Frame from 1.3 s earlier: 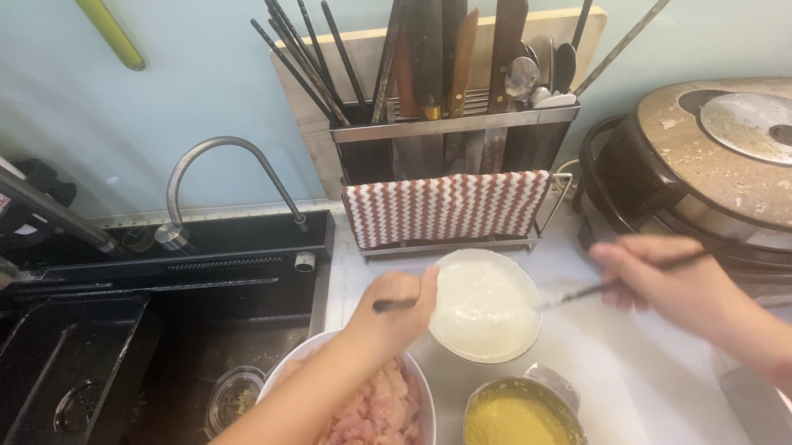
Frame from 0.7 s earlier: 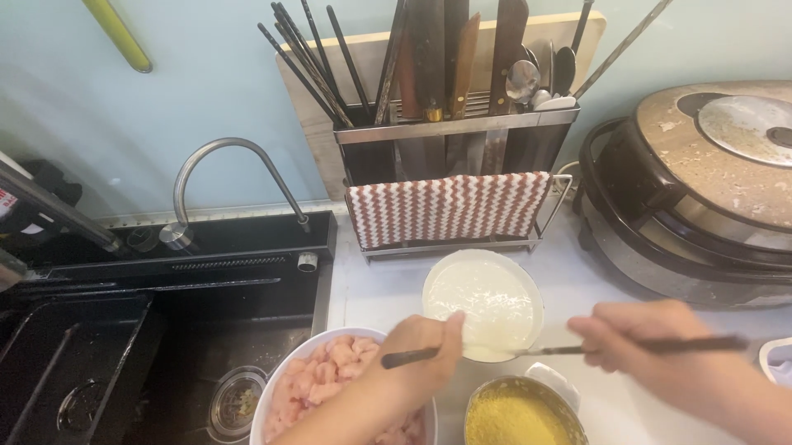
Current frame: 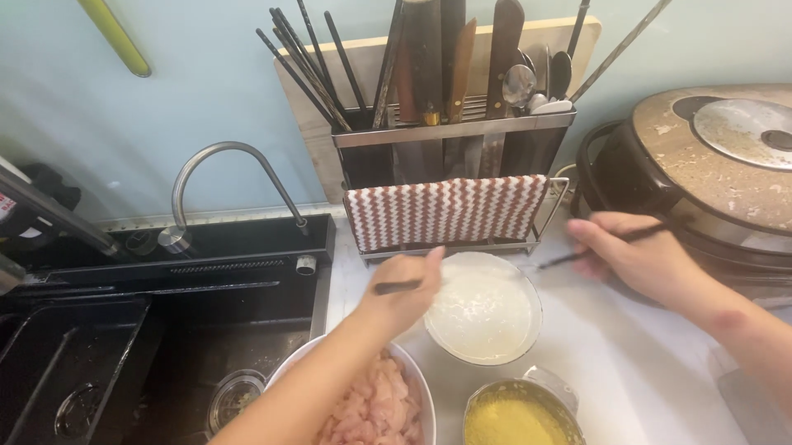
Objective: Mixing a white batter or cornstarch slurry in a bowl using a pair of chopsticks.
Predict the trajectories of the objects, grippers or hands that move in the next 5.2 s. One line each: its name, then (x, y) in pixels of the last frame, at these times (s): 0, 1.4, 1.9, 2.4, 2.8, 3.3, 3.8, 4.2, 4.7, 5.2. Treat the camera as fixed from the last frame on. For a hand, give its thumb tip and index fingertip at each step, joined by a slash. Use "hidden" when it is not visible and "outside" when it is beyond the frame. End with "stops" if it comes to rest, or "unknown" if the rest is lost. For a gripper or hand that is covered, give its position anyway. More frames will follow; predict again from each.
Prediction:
black chopstick: (415, 284) (422, 299) (418, 273) (464, 310) (412, 303) (406, 310) (423, 356) (438, 279) (433, 311) (415, 315)
black chopstick: (596, 248) (576, 302) (598, 224) (550, 293) (586, 304) (611, 305) (637, 332) (586, 245) (560, 374) (639, 323)
left hand: (441, 254)/(428, 291) (449, 276)/(440, 322) (443, 245)/(420, 277) (480, 282)/(467, 321) (439, 272)/(441, 316) (435, 278)/(426, 315) (457, 319)/(437, 364) (462, 250)/(447, 286) (458, 284)/(442, 324) (441, 292)/(430, 313)
right hand: (574, 223)/(578, 251) (536, 278)/(552, 316) (554, 212)/(558, 238) (515, 277)/(527, 307) (551, 279)/(565, 310) (568, 279)/(583, 311) (583, 317)/(598, 339) (566, 222)/(570, 247) (513, 353)/(534, 361) (589, 309)/(605, 334)

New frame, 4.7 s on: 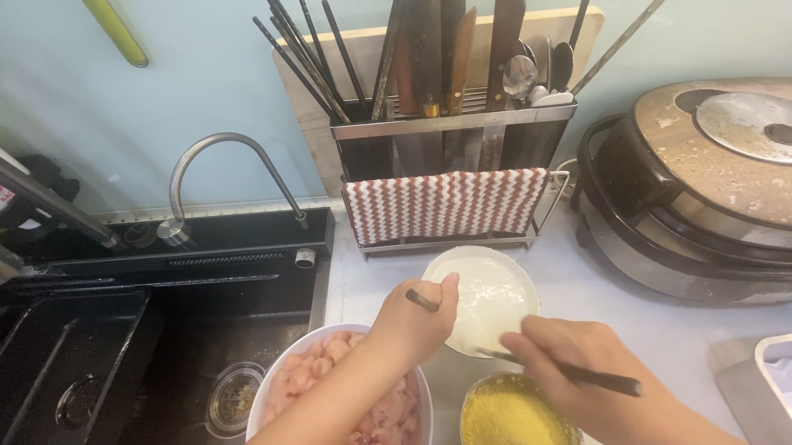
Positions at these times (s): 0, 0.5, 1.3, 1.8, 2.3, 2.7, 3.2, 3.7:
black chopstick: (431, 305) (412, 309) (423, 311) (402, 302) (419, 268) (442, 301) (444, 299) (468, 300)
black chopstick: (557, 368) (638, 318) (531, 368) (613, 336) (577, 249) (558, 295) (559, 298) (553, 311)
left hand: (455, 278)/(439, 318) (439, 286)/(428, 307) (448, 284)/(433, 321) (424, 270)/(409, 311) (444, 242)/(436, 285) (465, 270)/(458, 312) (470, 270)/(466, 310) (485, 280)/(472, 312)
right hand: (510, 347)/(532, 356) (587, 304)/(604, 329) (485, 348)/(509, 356) (565, 324)/(585, 340) (551, 234)/(549, 254) (530, 279)/(538, 304) (525, 283)/(534, 307) (505, 298)/(523, 314)

